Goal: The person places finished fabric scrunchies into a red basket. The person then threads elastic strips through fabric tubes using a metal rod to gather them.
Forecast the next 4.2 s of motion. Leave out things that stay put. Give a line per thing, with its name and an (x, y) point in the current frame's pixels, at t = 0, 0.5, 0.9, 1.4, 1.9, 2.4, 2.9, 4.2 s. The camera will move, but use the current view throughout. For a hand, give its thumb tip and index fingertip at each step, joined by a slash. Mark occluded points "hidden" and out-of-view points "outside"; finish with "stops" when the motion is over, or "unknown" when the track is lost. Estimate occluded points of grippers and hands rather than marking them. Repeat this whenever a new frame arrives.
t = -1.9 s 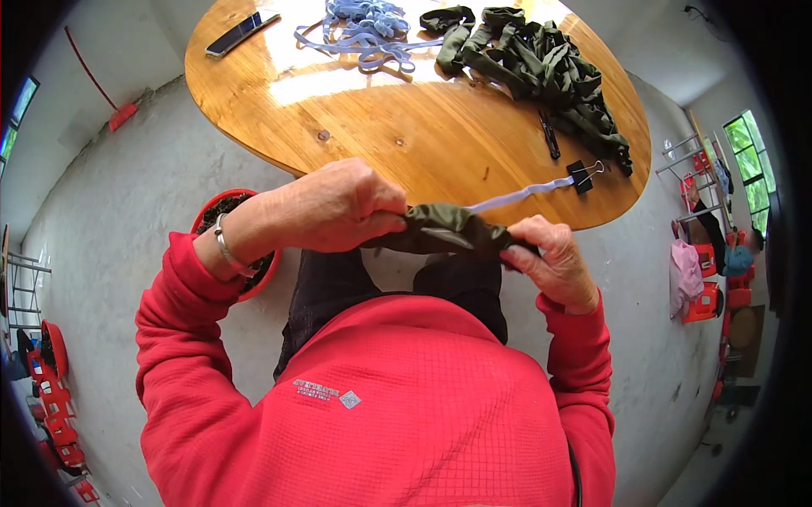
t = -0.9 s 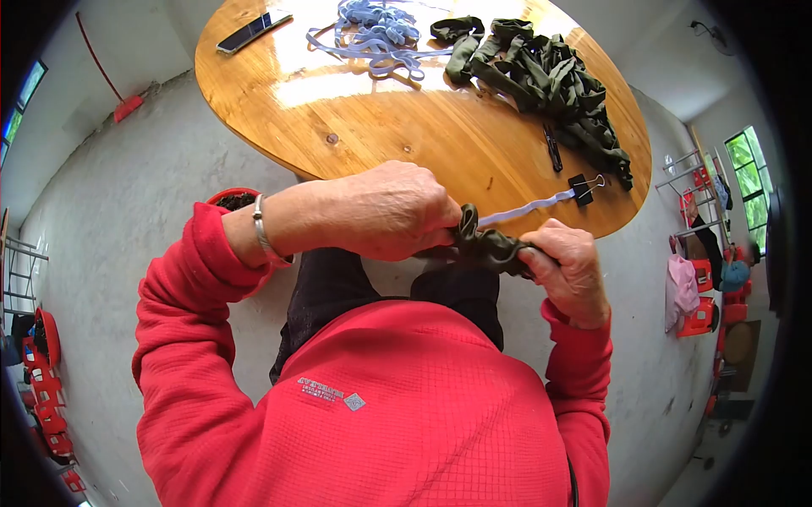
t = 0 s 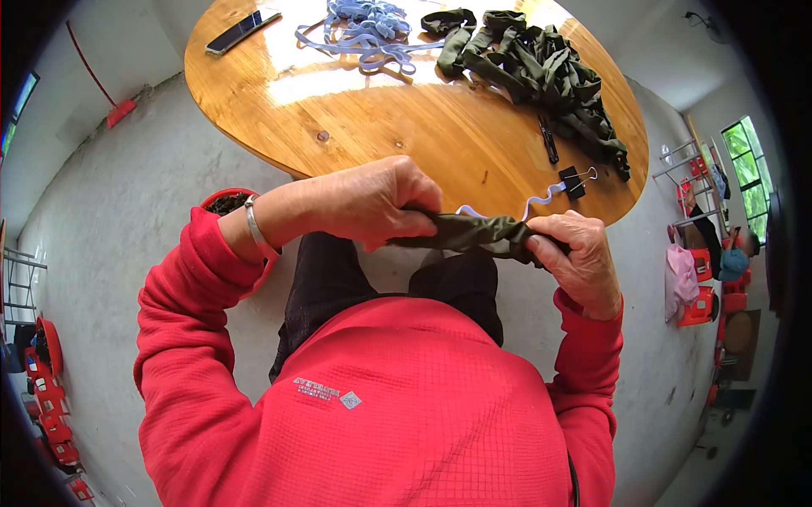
olive green fabric tube: (476, 234) (470, 241) (469, 245) (483, 229) (487, 241) (507, 208) (544, 181) (485, 189)
light blue elastic strip: (533, 202) (506, 203) (512, 209) (507, 198) (461, 247) (483, 218) (503, 191) hidden
left hand: (432, 235)/(424, 236) (418, 228)/(404, 223) (428, 241)/(421, 241) (436, 221)/(433, 221) (449, 218)/(450, 221) (475, 164)/(469, 173) (514, 144)/(501, 134) (472, 168)/(463, 174)
right hand: (530, 242)/(528, 229) (524, 264)/(525, 251) (516, 257)/(511, 244) (530, 257)/(523, 241) (555, 264)/(542, 243) (574, 237)/(560, 219) (570, 196)/(559, 176) (548, 193)/(543, 196)

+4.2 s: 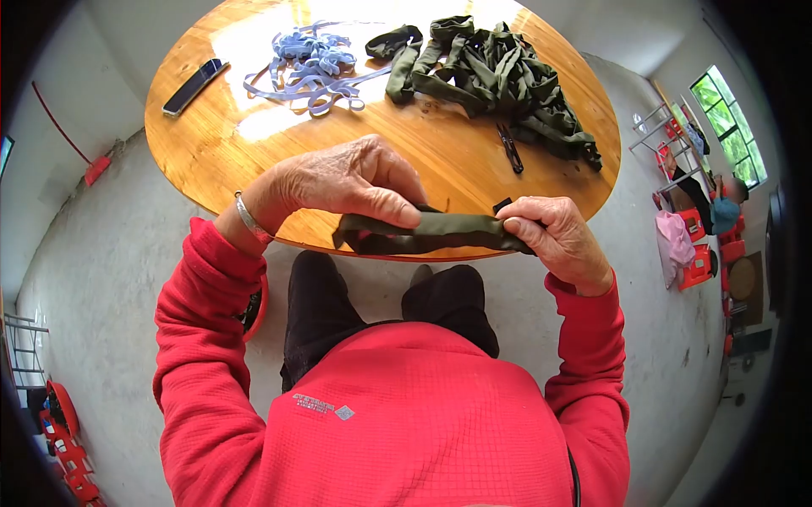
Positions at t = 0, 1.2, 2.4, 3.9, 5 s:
olive green fabric tube: (438, 233) (467, 217) (476, 172) (385, 124) (441, 213)
light blue elastic strip: hidden hidden (500, 203) (417, 180) (464, 208)
left hand: (416, 222)/(412, 223) (419, 199)/(411, 196) (500, 123)/(502, 147) (284, 6)/(296, 20) (534, 162)/(513, 175)
right hand: (505, 221)/(502, 225) (499, 228)/(505, 227) (511, 121)/(497, 124) (450, 215)/(454, 199) (523, 179)/(526, 161)

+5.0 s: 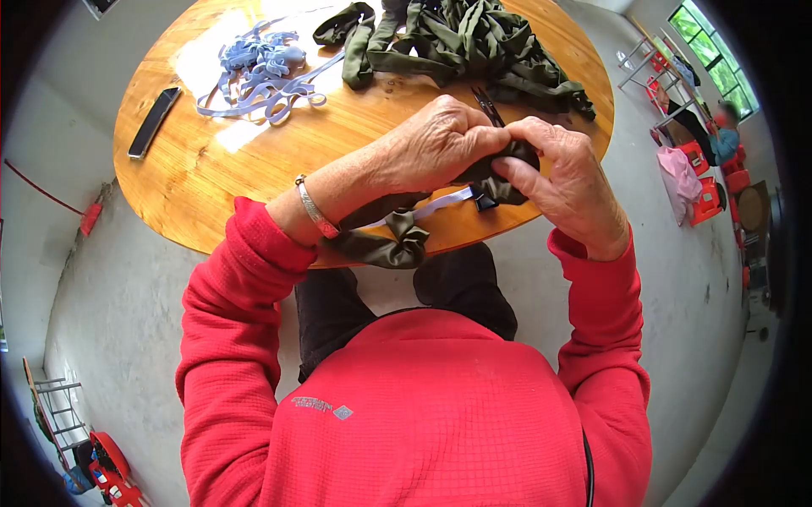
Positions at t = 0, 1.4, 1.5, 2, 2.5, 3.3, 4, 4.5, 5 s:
olive green fabric tube: (412, 215) (445, 209) (452, 198) (466, 200) (441, 203) (409, 211) (416, 214) (425, 230) (404, 220)
light blue elastic strip: (438, 204) hidden hidden hidden (386, 181) (391, 178) (385, 173) (393, 181) (385, 180)
left hand: (512, 137)/(491, 152) (374, 186)/(383, 173) (377, 168)/(386, 152) (414, 188)/(411, 172) (378, 185)/(388, 142) (354, 224)/(347, 186) (416, 251)/(430, 230) (366, 220)/(372, 182) (339, 205)/(344, 195)
right hand: (502, 158)/(502, 136) (554, 212)/(546, 207) (565, 208)/(556, 204) (522, 228)/(515, 221) (516, 237)/(500, 213) (500, 266)/(487, 241) (478, 267)/(471, 230) (480, 272)/(461, 236) (482, 269)/(465, 237)

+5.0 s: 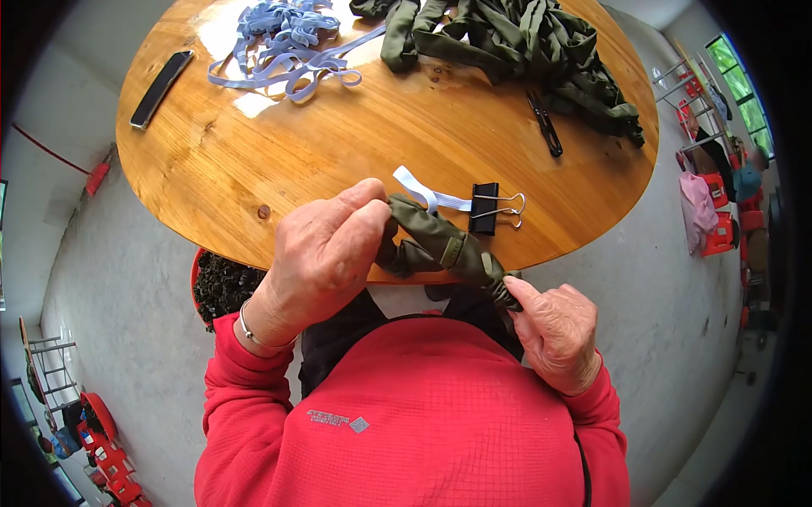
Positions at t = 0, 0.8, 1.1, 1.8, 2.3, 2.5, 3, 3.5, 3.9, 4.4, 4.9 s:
olive green fabric tube: (447, 250) (441, 250) (450, 250) (449, 256) (435, 264) (432, 261) (436, 261) (437, 257) (412, 267) (388, 220) (365, 216)
light blue elastic strip: (429, 196) (419, 198) (427, 196) (423, 195) (412, 197) (411, 197) (411, 197) (412, 196) (429, 209) (430, 224) (410, 206)
thin metal rod: hidden hidden hidden hidden hidden hidden hidden (382, 216) (340, 210) (279, 114) (263, 62)
left hand: (370, 222)/(379, 214) (389, 256)/(390, 218) (407, 253)/(417, 241) (397, 253)/(412, 231) (388, 256)/(387, 239) (380, 253)/(380, 235) (376, 254)/(378, 243) (391, 258)/(393, 242) (360, 213)/(381, 210) (262, 86)/(313, 109) (244, 33)/(271, 46)
right hand: (519, 309)/(512, 278) (519, 317)/(507, 287) (517, 317)/(506, 287) (510, 313)/(499, 285) (500, 320)/(486, 286) (497, 319)/(484, 286) (498, 319)/(488, 287) (481, 310)/(472, 276) (455, 281)/(448, 255) (447, 244)/(436, 280) (448, 268)/(416, 258)

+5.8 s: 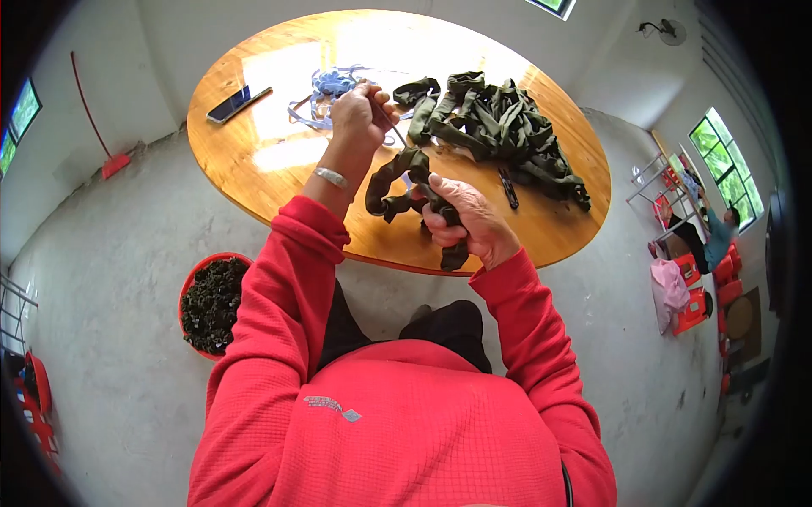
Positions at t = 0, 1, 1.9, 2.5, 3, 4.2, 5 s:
olive green fabric tube: (412, 184) (445, 207) (475, 207) (559, 199) (509, 217) (467, 219) (529, 209)
light blue elastic strip: (407, 181) (422, 199) (350, 124) (360, 75) (375, 152) (378, 217) (431, 134)
black binder clip: hidden hidden (441, 210) (519, 215) hidden hidden (494, 206)
thin metal rod: (387, 119) (405, 104) (194, 57) (129, 16) (229, 92) (336, 139) (331, 147)
left hand: (363, 81)/(374, 89) (414, 103)/(431, 107) (190, 39)/(193, 45) (117, 9)/(106, 21) (232, 80)/(231, 85) (440, 198)/(427, 199) (364, 99)/(354, 100)
right hand: (436, 175)/(418, 198) (451, 165)/(438, 170) (493, 221)/(478, 216) (558, 204)/(553, 199) (504, 217)/(503, 223) (451, 198)/(446, 205) (529, 209)/(518, 210)

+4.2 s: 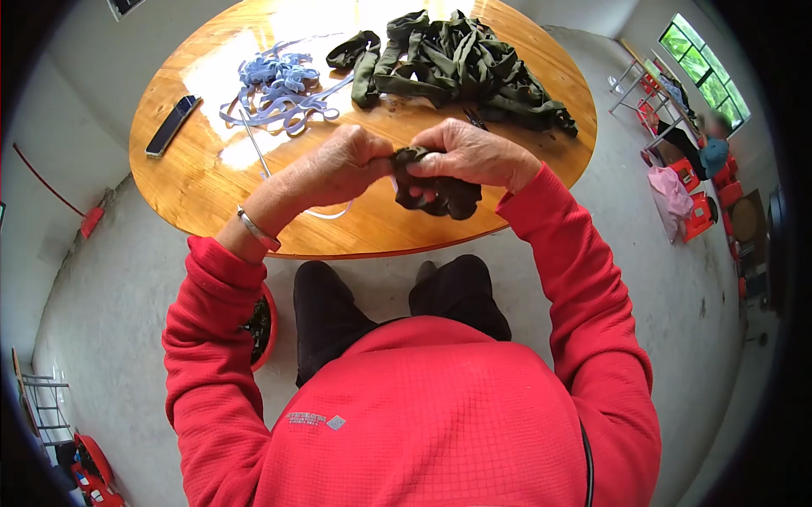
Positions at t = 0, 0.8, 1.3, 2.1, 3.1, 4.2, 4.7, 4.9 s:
olive green fabric tube: (434, 188) (509, 155) (532, 119) (425, 184) (411, 182) stops
light blue elastic strip: (330, 214) (364, 99) (411, 78) (360, 176) (310, 161) stops
black binder clip: hidden (465, 160) (492, 151) hidden (408, 149) stops
thin metal rod: (255, 143) (257, 151) (258, 134) (263, 126) stops
left hand: (396, 172)/(382, 176) (272, 87)/(261, 92) (275, 64)/(268, 64) (328, 177)/(321, 177) (404, 191)/(399, 183) (403, 176)/(408, 176) (407, 179)/(409, 177) (400, 181)/(404, 175)
right hand: (408, 169)/(406, 176) (508, 157)/(496, 158) (536, 133)/(547, 126) (427, 198)/(425, 190) (426, 192)/(418, 167) (430, 184)/(437, 166) (418, 184)/(424, 170) (431, 182)/(436, 173)

